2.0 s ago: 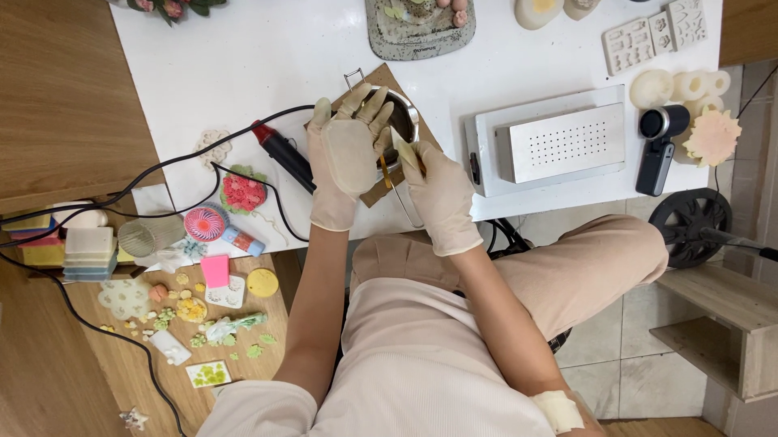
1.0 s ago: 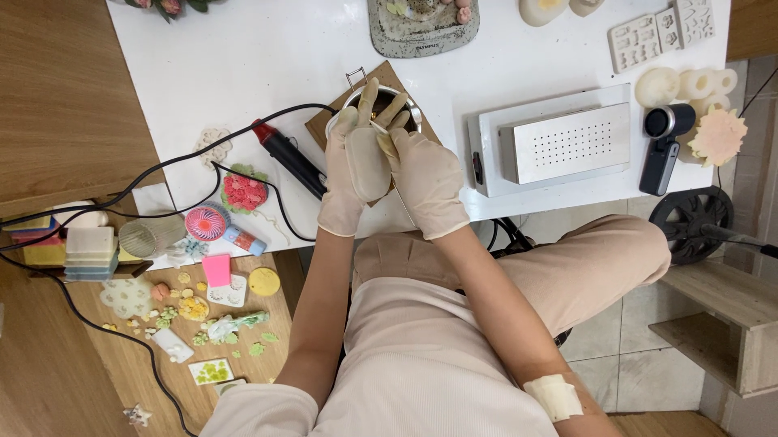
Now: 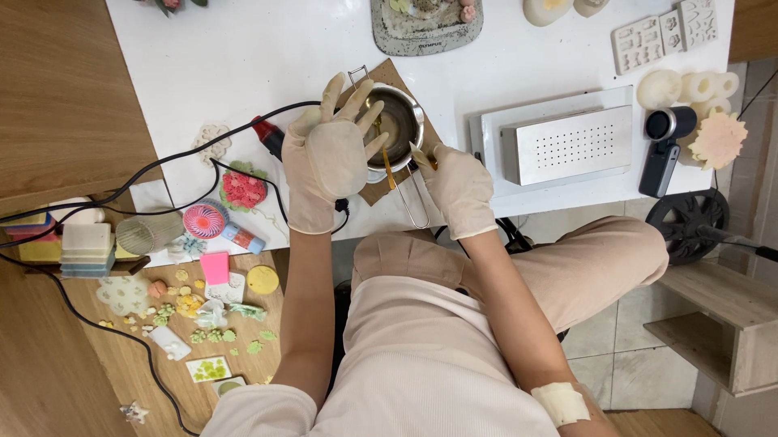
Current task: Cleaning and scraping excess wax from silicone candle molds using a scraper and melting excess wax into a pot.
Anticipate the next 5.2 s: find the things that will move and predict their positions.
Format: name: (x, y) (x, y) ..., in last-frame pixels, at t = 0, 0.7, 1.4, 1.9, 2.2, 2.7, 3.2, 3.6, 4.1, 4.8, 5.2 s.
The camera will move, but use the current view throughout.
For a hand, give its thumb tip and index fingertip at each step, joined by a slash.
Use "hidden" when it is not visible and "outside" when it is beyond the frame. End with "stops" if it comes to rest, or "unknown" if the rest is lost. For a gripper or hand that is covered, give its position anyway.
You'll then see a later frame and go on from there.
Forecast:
translucent silicone mold: (338, 158) (361, 154) (424, 131) (400, 129) (404, 133) (412, 139) (424, 143) (428, 145) (436, 153) (438, 126) (444, 122)
yellow-handled scraper with white tips: hidden (418, 165) (433, 184) (506, 169) (484, 183) (483, 191) (495, 180) stops
left hand: (312, 118)/(341, 75) (329, 115)/(351, 65) (391, 106)/(416, 79) (338, 98)/(406, 60) (349, 101)/(421, 81) (368, 98)/(440, 72) (381, 109)/(439, 74) (382, 109)/(438, 83) (408, 113)/(451, 86) (375, 107)/(410, 95) (374, 108)/(409, 92)
right hand: (418, 160)/(434, 160) (398, 161)/(395, 157) (417, 180)/(425, 154) (495, 175)/(490, 149) (465, 174)/(472, 145) (466, 178)/(476, 158) (465, 171)/(466, 158) (464, 169)/(465, 155) (461, 172)/(460, 159) (477, 164)/(464, 168) (478, 168)/(465, 178)

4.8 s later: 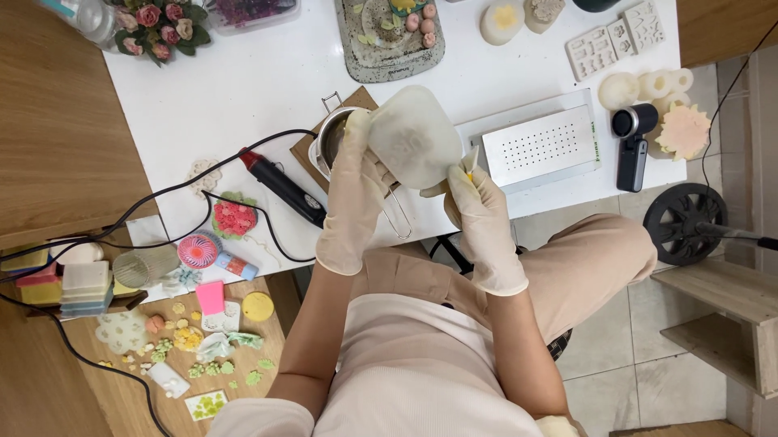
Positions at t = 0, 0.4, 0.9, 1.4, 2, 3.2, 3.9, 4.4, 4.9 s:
translucent silicone mold: (415, 137) (419, 133) (418, 136) (418, 135) (426, 138) (455, 133) (455, 133) (419, 113) (364, 106)
yellow-handled scraper with white tips: (469, 177) (471, 180) (468, 191) (473, 192) (502, 160) (571, 100) (627, 131) (631, 99) (580, 62)
left hand: (353, 122)/(387, 111) (352, 123)/(385, 108) (355, 119)/(382, 107) (352, 118)/(380, 106) (356, 130)/(385, 117) (372, 163)/(412, 135) (379, 168)/(391, 95) (316, 180)/(316, 74) (265, 175)/(253, 60)
right hand: (454, 170)/(443, 175) (455, 174)/(444, 185) (444, 187)/(445, 201) (436, 192)/(431, 182) (475, 158)/(466, 163) (550, 94)/(510, 96) (548, 153)/(544, 74) (539, 141)/(507, 27) (490, 84)/(447, 14)

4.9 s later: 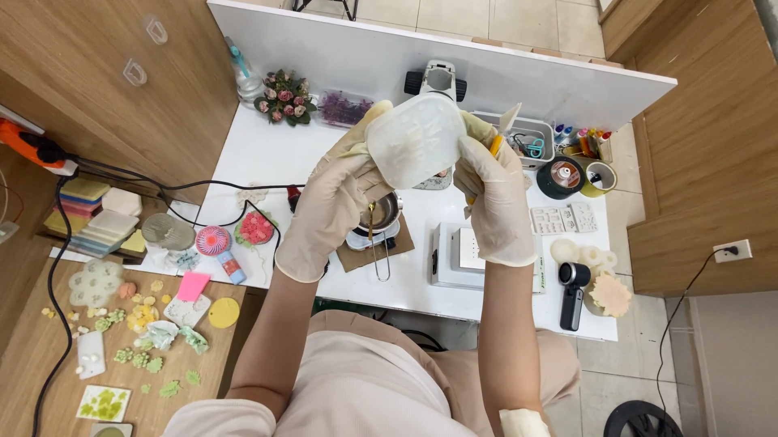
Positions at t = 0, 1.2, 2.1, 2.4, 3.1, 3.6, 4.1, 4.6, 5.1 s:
translucent silicone mold: (416, 140) (399, 166) (434, 182) (446, 182) (443, 192) (427, 183) (439, 186) (437, 184) (437, 190)
yellow-handled scraper with white tips: (496, 146) (462, 185) (501, 204) (512, 209) (489, 210) (479, 213) (491, 212) (482, 203) (472, 219)
left hand: (363, 152)/(380, 114) (351, 150)/(373, 132) (394, 167)/(410, 155) (400, 163)/(416, 154) (425, 175)/(427, 155) (402, 162)/(424, 162) (412, 170)/(422, 163) (433, 180)/(426, 152) (425, 172)/(433, 159)
right hand: (464, 140)/(455, 121) (431, 184)/(434, 175) (463, 199)/(468, 184) (474, 200)/(480, 186) (446, 201)/(454, 184) (441, 203)/(449, 186) (453, 202)/(460, 192) (449, 193)/(456, 196) (435, 214)/(442, 202)

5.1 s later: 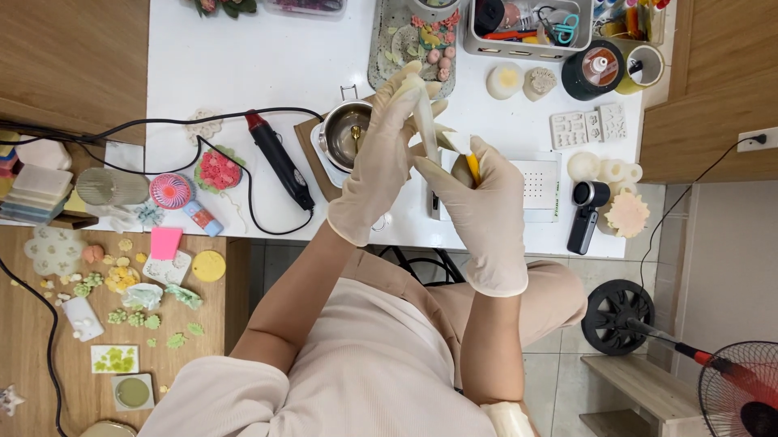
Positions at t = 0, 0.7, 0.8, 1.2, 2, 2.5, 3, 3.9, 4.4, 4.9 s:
translucent silicone mold: (424, 121) (430, 134) (423, 125) (425, 117) (376, 121) (372, 114) (369, 109) (364, 110) (368, 113) (372, 109)
yellow-handled scraper with white tips: (473, 168) (486, 213) (495, 209) (474, 176) (467, 160) (434, 149) (427, 141) (421, 147) (416, 154) (430, 152)
left hand: (405, 94)/(417, 67) (383, 74)/(461, 81) (366, 93)/(454, 57) (383, 138)/(433, 55) (354, 92)/(387, 79) (365, 108)/(383, 87) (364, 110)/(376, 85) (358, 111)/(373, 86) (362, 114)/(379, 91) (364, 110)/(382, 85)
right hand: (421, 164)/(432, 142) (440, 192)/(444, 174) (438, 194)/(470, 156) (474, 180)/(502, 130) (436, 136)/(426, 138) (403, 139)/(400, 135) (396, 135)/(393, 136) (390, 145)/(388, 146) (384, 150)/(381, 151) (397, 144)/(394, 143)

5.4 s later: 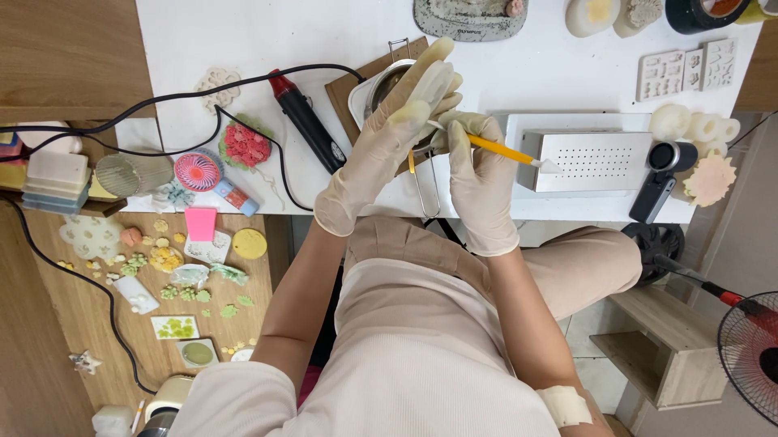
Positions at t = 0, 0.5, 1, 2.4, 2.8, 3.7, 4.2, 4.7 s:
translucent silicone mold: (427, 93) (441, 106) (456, 121) (464, 116) (468, 108) (453, 106) (454, 99) (449, 86)
yellow-handled scraper with white tips: (492, 147) (508, 163) (512, 173) (495, 166) (497, 149) (482, 143) stops
left hand: (418, 106)/(436, 54) (428, 124)/(448, 64) (445, 139)/(465, 78) (450, 127)/(477, 69) (456, 111)/(483, 72) (442, 122)/(472, 86) (440, 120)/(473, 80) (441, 102)/(471, 57)
right hand: (451, 130)/(446, 125) (469, 143)/(464, 138) (474, 150)/(469, 144) (461, 152)/(454, 147) (459, 139)/(451, 139) (450, 136)/(440, 133) (448, 128)/(437, 124) (452, 126)/(442, 122)

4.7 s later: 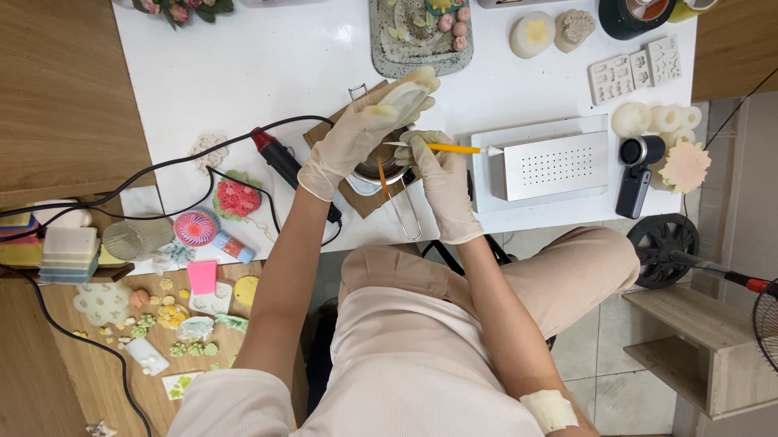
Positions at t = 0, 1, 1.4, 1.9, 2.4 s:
translucent silicone mold: (402, 103) (371, 101) (368, 104) (363, 98) (358, 97)
left hand: (395, 117)/(420, 76) (345, 87)/(386, 49) (332, 80)/(378, 48) (331, 81)/(372, 47) (322, 77)/(360, 41)

